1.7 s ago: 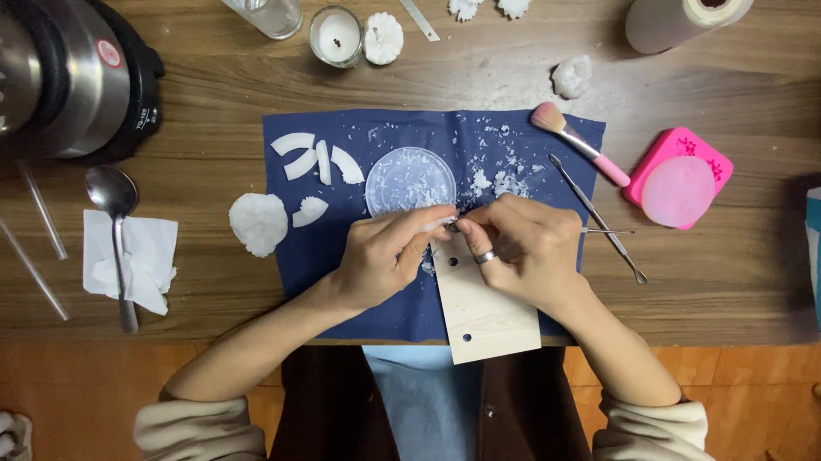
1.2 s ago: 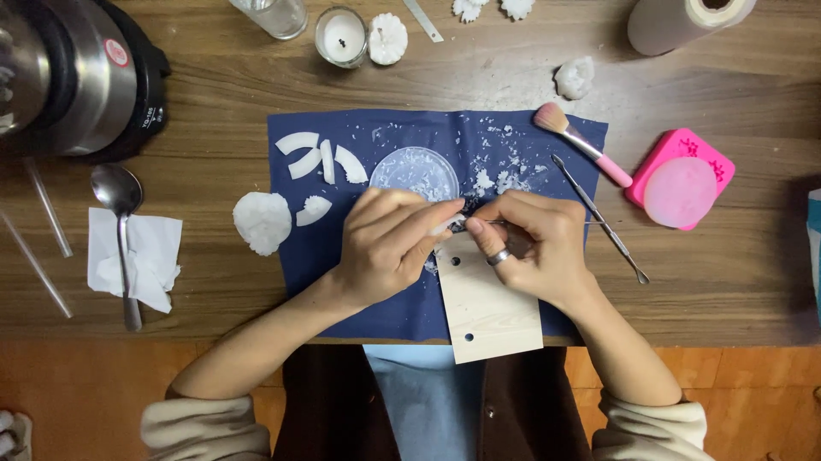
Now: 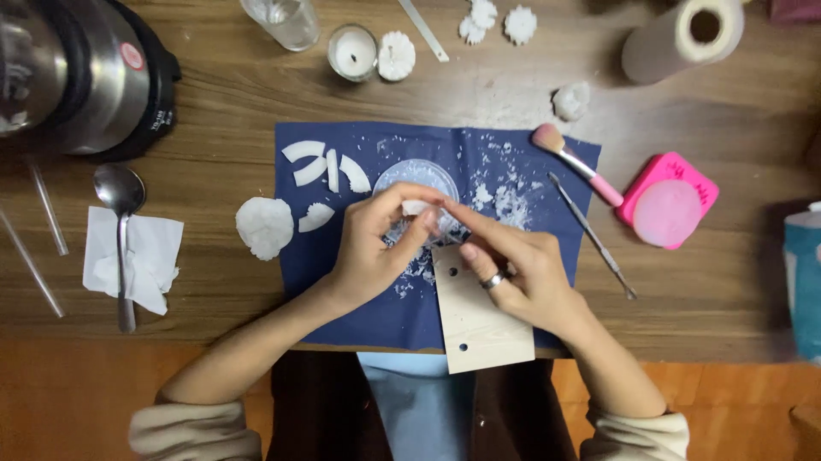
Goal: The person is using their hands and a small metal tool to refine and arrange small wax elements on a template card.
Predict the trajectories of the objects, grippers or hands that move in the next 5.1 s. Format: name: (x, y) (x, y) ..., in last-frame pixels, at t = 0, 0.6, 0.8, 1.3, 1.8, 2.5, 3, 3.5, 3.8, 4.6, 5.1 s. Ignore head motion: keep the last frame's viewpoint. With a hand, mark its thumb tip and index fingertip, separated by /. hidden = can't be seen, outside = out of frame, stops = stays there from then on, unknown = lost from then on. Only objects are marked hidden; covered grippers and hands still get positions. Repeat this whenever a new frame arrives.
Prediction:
small white wax piece: (417, 207) (443, 229) (435, 221) (440, 229) (437, 225) (432, 231) (433, 229) (441, 216) (438, 220) (433, 300) (446, 288)
thin metal sculpting tool: (503, 261) (501, 266) (496, 268) (504, 268) (501, 266) (501, 267) (502, 265) (501, 257) (503, 262) (528, 319) (545, 278)
left hand: (431, 212)/(445, 198) (429, 230)/(442, 161) (427, 224)/(445, 164) (441, 240)/(459, 182) (439, 237)/(453, 172) (445, 236)/(458, 185) (443, 232)/(460, 192) (450, 227)/(451, 191) (443, 231)/(447, 214) (418, 308)/(436, 286) (438, 288)/(437, 284)
right hand: (469, 246)/(451, 206) (465, 246)/(444, 204) (457, 253)/(445, 211) (461, 250)/(446, 218) (458, 251)/(443, 215) (451, 245)/(439, 225) (452, 238)/(439, 235) (457, 231)/(448, 203) (457, 242)/(445, 210) (476, 314)/(461, 292) (519, 278)/(516, 284)

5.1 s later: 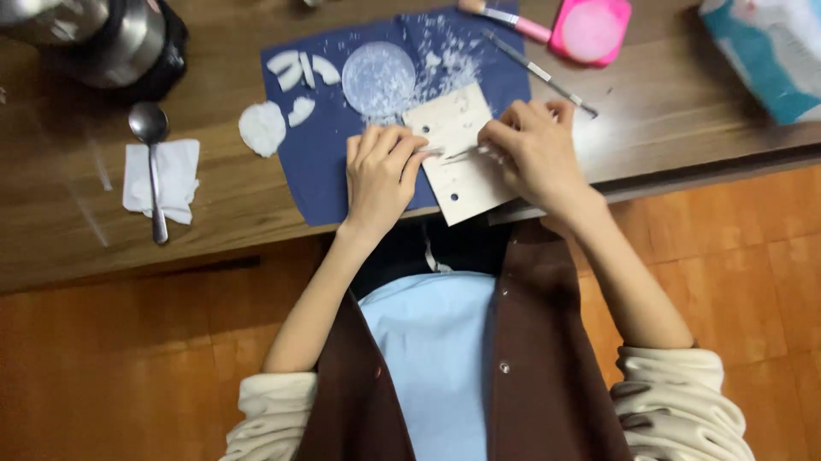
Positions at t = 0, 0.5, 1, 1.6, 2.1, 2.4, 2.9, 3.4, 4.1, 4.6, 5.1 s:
small white wax piece: (432, 150) (438, 172) (440, 171) (435, 168) (436, 170) (436, 169) (443, 170) (436, 159) (443, 167) stops
thin metal sculpting tool: (516, 136) (539, 148) (488, 148) (478, 140) (486, 139) (488, 138) (531, 148) (529, 155) (526, 190) (530, 193) (529, 181)
left hand: (425, 151)/(424, 147) (431, 168)/(431, 169) (432, 167)/(431, 170) (438, 166)/(431, 170) (439, 166)/(430, 171) (438, 167)/(431, 170) (434, 166)/(431, 169) (425, 164)/(428, 160) (436, 176)/(439, 167) (441, 181)/(435, 173) (443, 180)/(436, 170)
right hand: (495, 145)/(492, 146) (484, 155)/(491, 166) (472, 154)/(476, 171) (469, 153)/(466, 166) (468, 153)/(468, 169) (465, 153)/(467, 170) (481, 152)/(485, 174) (471, 154)/(479, 167) (482, 174)/(483, 171) (488, 183)/(490, 183) (488, 188)/(486, 185)

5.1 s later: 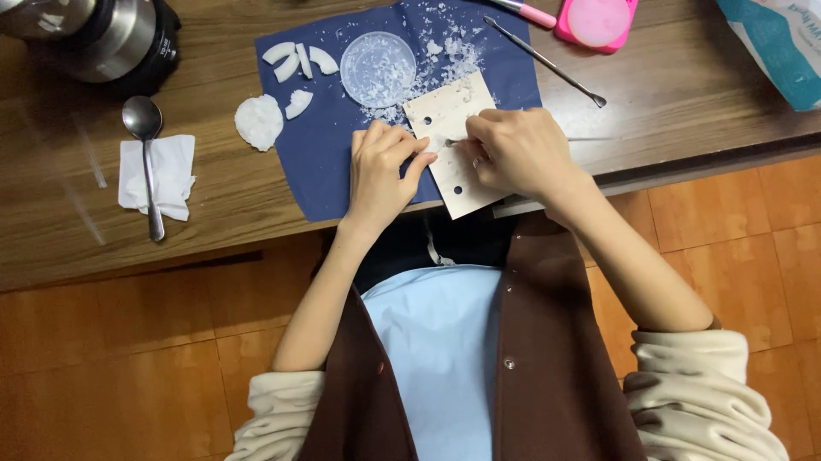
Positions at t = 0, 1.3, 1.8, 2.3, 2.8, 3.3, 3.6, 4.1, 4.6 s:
thin metal sculpting tool: (529, 141) (522, 166) (530, 142) (525, 143) (525, 151) (501, 97) (486, 92) (482, 87) (480, 86)
left hand: (437, 153)/(429, 145) (437, 153)/(428, 147) (436, 157)/(425, 148) (425, 147)/(427, 137) (420, 144)/(431, 130) (421, 144)/(427, 127) (420, 142)/(428, 126) (425, 148)/(432, 136) (420, 142)/(431, 135)
right hand: (487, 156)/(484, 152) (471, 157)/(478, 161) (475, 135)/(482, 138) (482, 138)/(479, 133) (501, 150)/(487, 146) (484, 111)/(489, 131) (471, 116)/(479, 134) (463, 111)/(474, 128) (473, 103)/(484, 130)

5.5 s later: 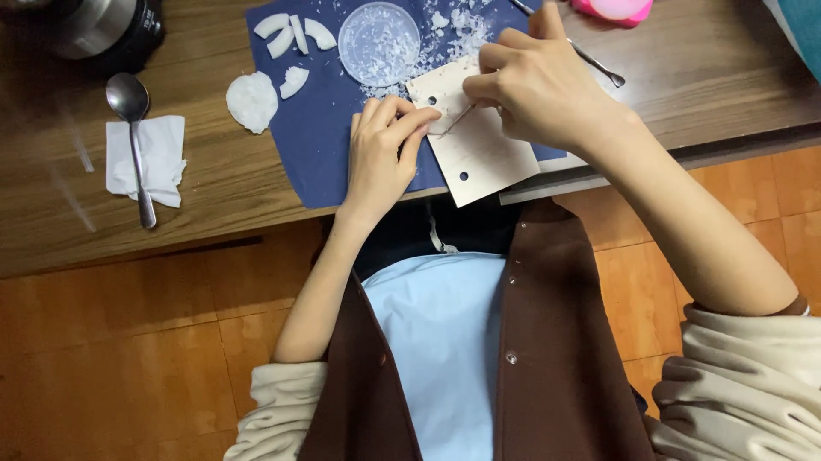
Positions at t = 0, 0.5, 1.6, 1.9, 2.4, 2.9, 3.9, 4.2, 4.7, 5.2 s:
thin metal sculpting tool: (503, 73) (550, 106) (544, 112) (545, 113) (547, 105) (545, 105) (547, 114) (550, 115) (542, 99) (535, 109)
left hand: (423, 124)/(439, 118) (426, 123)/(440, 119) (437, 127)/(443, 127) stops
right hand: (498, 79)/(499, 101) (537, 134)/(514, 128) (517, 131)/(505, 125) (514, 131)/(500, 127) (514, 126)/(506, 119) (515, 124)/(506, 119) (504, 127)/(499, 129) (505, 125)/(508, 129) (511, 119)/(500, 115) (494, 121)/(499, 125)

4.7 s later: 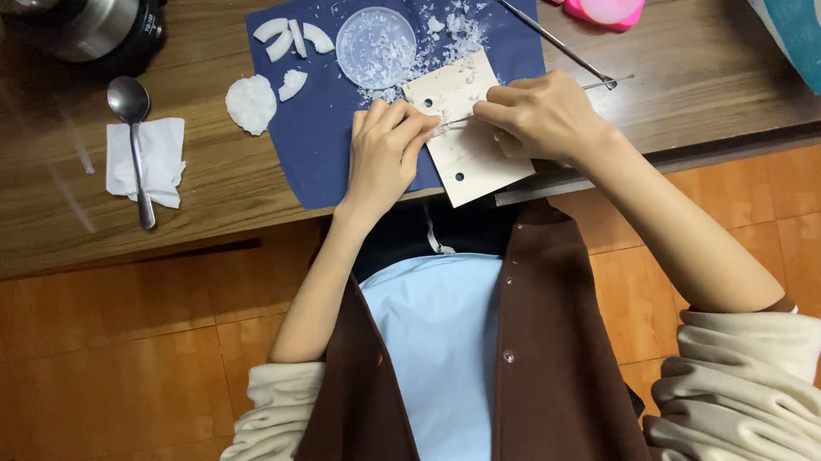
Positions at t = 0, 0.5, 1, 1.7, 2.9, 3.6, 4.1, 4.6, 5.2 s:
thin metal sculpting tool: (536, 101) (530, 111) (537, 101) (533, 111) (537, 109) (534, 117) (536, 116) (538, 113) (536, 134)
right hand: (506, 121)/(495, 117) (489, 123)/(494, 126) (505, 114)/(498, 118) (500, 124)/(486, 126) (490, 115)/(494, 121) (499, 132)/(491, 129) (498, 134)/(490, 129) (499, 132)/(490, 127) (487, 141)/(484, 145)

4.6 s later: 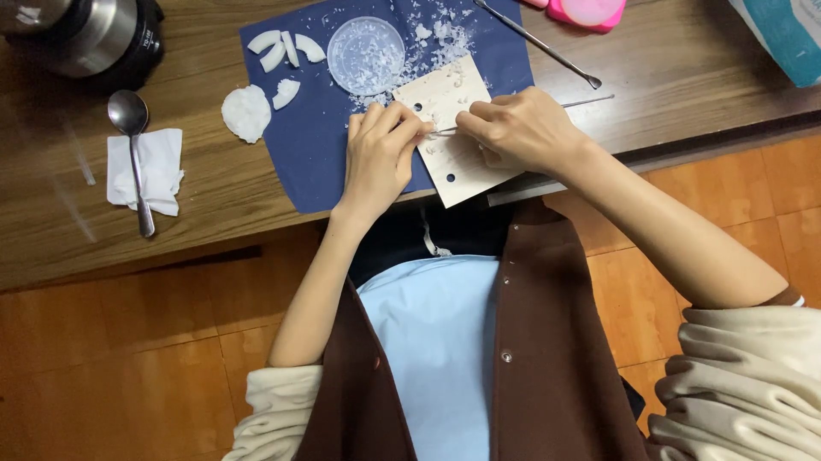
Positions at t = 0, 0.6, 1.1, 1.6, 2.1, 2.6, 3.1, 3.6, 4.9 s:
thin metal sculpting tool: (525, 114) (523, 133) (526, 64) (514, 59) (513, 78) (514, 74) (517, 79) (519, 92) (519, 96)
left hand: (421, 131)/(429, 136) (422, 133)/(426, 133) (421, 131)/(422, 123) (421, 130)/(431, 117) (418, 128)/(433, 117) (417, 129)/(435, 114) (418, 130)/(434, 115) (413, 130)/(437, 121) (419, 129)/(427, 128)
right hand: (488, 134)/(479, 129) (476, 142)/(473, 146) (492, 82)/(477, 106) (484, 98)/(459, 101) (467, 108)/(455, 115) (487, 112)/(469, 110) (472, 112)/(479, 125) (464, 114)/(478, 131) (460, 112)/(477, 132)

